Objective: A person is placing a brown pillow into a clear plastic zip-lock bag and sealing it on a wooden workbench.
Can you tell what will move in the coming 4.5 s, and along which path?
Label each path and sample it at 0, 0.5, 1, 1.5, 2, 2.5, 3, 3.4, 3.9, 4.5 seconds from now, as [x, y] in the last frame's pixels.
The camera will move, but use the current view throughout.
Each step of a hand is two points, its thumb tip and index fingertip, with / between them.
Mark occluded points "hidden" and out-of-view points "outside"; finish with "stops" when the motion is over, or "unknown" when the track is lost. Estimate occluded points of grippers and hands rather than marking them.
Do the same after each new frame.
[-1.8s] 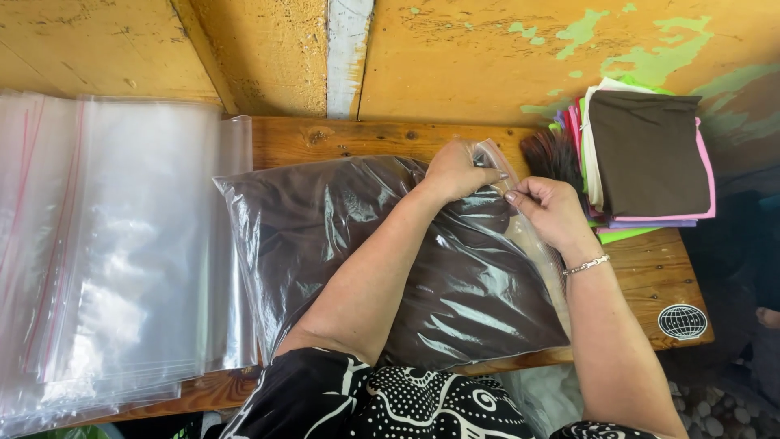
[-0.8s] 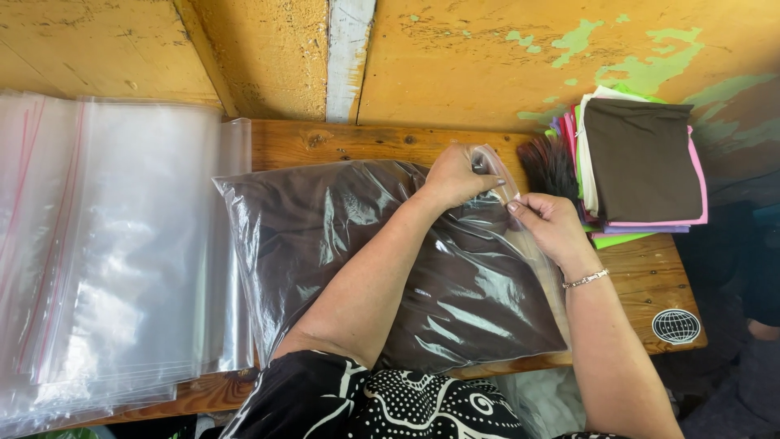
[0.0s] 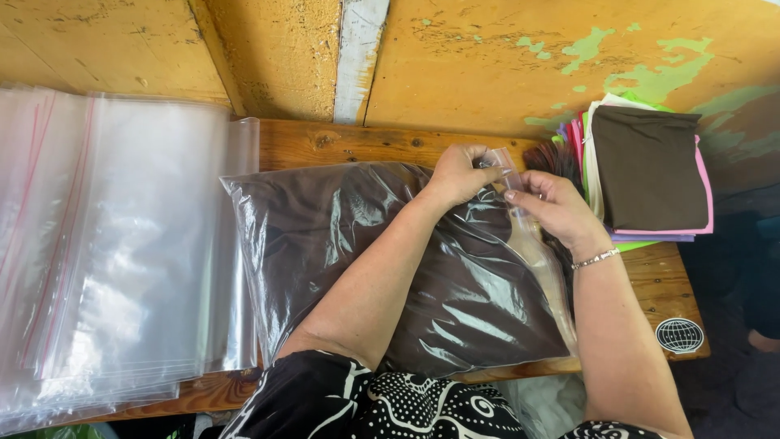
brown pillow in clear zip-lock bag: [396, 263] [395, 262] [393, 265] [396, 243] [407, 227] [381, 186] [343, 259] [339, 240] [338, 242] [340, 253]
left hand: [505, 173]/[502, 170] [494, 160]/[490, 159] [528, 197]/[522, 157] [551, 255]/[540, 211] [435, 295]/[451, 251] [439, 259]/[471, 242] [416, 263]/[401, 209] [408, 273]/[406, 223] [411, 269]/[408, 219] [429, 279]/[416, 221]
right hand: [504, 195]/[504, 193] [516, 215]/[516, 220] [520, 261]/[519, 262] [540, 249]/[537, 257] [533, 244]/[536, 247] [518, 233]/[511, 232] [475, 260]/[491, 221] [393, 297]/[413, 244] [394, 295]/[415, 241] [475, 283]/[494, 248]

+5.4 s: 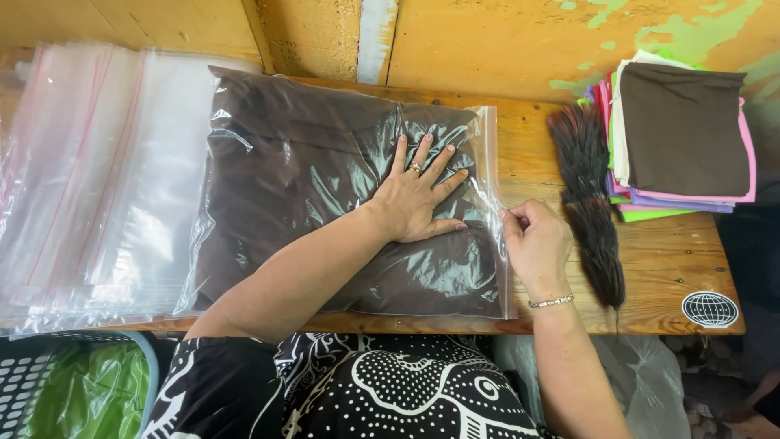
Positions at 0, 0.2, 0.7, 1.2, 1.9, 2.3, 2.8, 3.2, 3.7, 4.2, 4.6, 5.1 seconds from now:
right hand: [503, 214]/[509, 216] [499, 209]/[503, 211] [495, 189]/[492, 189] [492, 190]/[495, 185] [492, 191]/[496, 187] [489, 202]/[492, 199] [489, 204]/[501, 202] [491, 203]/[507, 197] [489, 201]/[494, 195] [495, 197]/[497, 188] [488, 183]/[490, 182] [496, 188]/[497, 185]

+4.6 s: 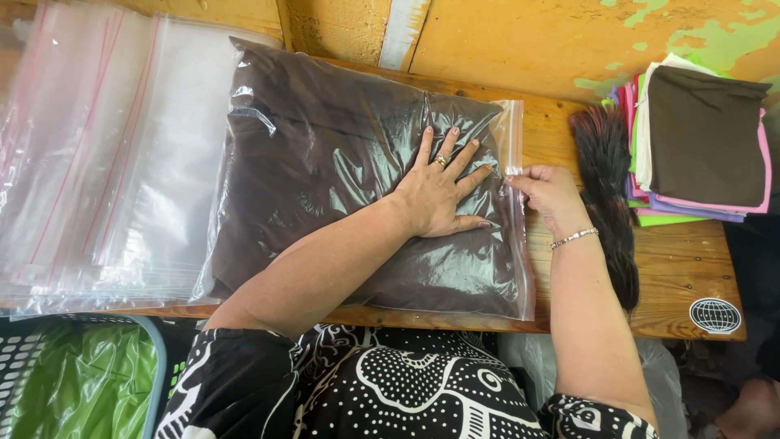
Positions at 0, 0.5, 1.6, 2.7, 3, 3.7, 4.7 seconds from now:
brown pillow in clear zip-lock bag: [369, 184] [370, 184] [370, 184] [371, 184] [371, 184] [372, 188] [339, 172]
left hand: [490, 224]/[489, 168] [490, 223]/[488, 169] [490, 223]/[489, 168] [492, 222]/[489, 168] [491, 222]/[489, 168] [421, 119]/[394, 71] [501, 168]/[514, 163]

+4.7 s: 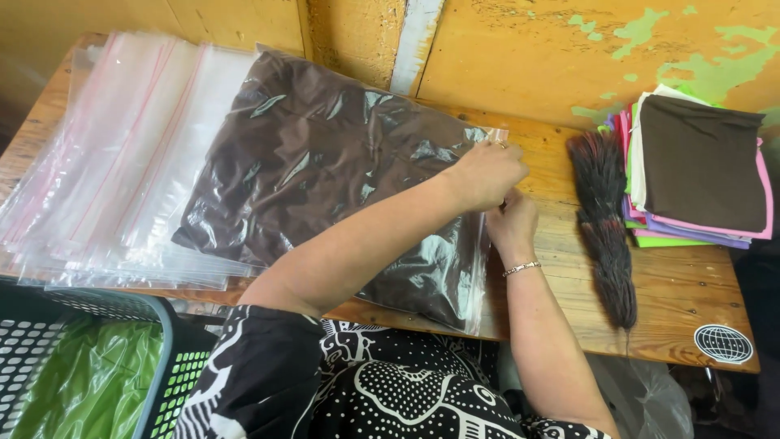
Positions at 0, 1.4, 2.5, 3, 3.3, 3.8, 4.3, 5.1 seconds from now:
left hand: [499, 186]/[511, 181] [476, 182]/[478, 176] [495, 239]/[489, 204] [476, 245]/[478, 207] [476, 246]/[478, 208] [477, 246]/[478, 208] [480, 245]/[473, 209] [481, 246]/[468, 216]
right hand: [495, 196]/[493, 198] [475, 239]/[481, 254] [478, 288]/[484, 307] [481, 263]/[491, 261] [484, 252]/[491, 248] [487, 250]/[496, 242] [483, 254]/[493, 248] [483, 256]/[487, 259]

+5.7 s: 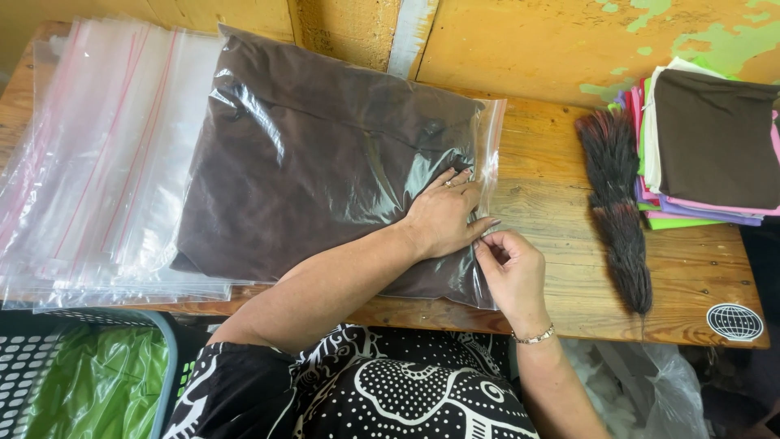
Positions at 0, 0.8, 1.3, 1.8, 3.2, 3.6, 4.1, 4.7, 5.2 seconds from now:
left hand: [494, 222]/[470, 210] [499, 228]/[486, 204] [498, 222]/[488, 198] [493, 218]/[485, 197] stops
right hand: [479, 244]/[481, 247] [498, 183]/[502, 179] [498, 174]/[495, 173] [488, 185]/[487, 188] [491, 181]/[488, 182] [490, 182]/[488, 184] [494, 183]/[492, 186] [490, 186]/[490, 187] [487, 187]/[489, 188]

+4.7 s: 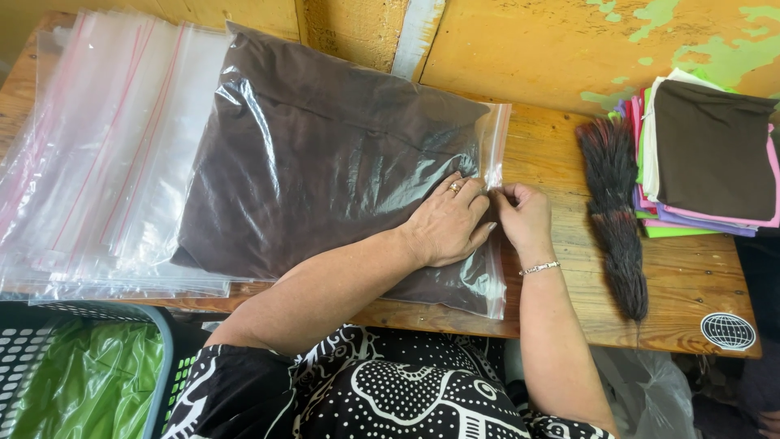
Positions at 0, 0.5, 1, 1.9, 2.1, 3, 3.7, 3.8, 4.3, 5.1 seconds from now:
right hand: [490, 192]/[490, 193] [486, 193]/[489, 194] [487, 192]/[488, 195] [489, 178]/[487, 182] [492, 177]/[490, 179] [502, 197]/[500, 205] [495, 199]/[492, 202] [494, 202]/[491, 205] [492, 206]/[489, 207] [498, 211]/[497, 219]

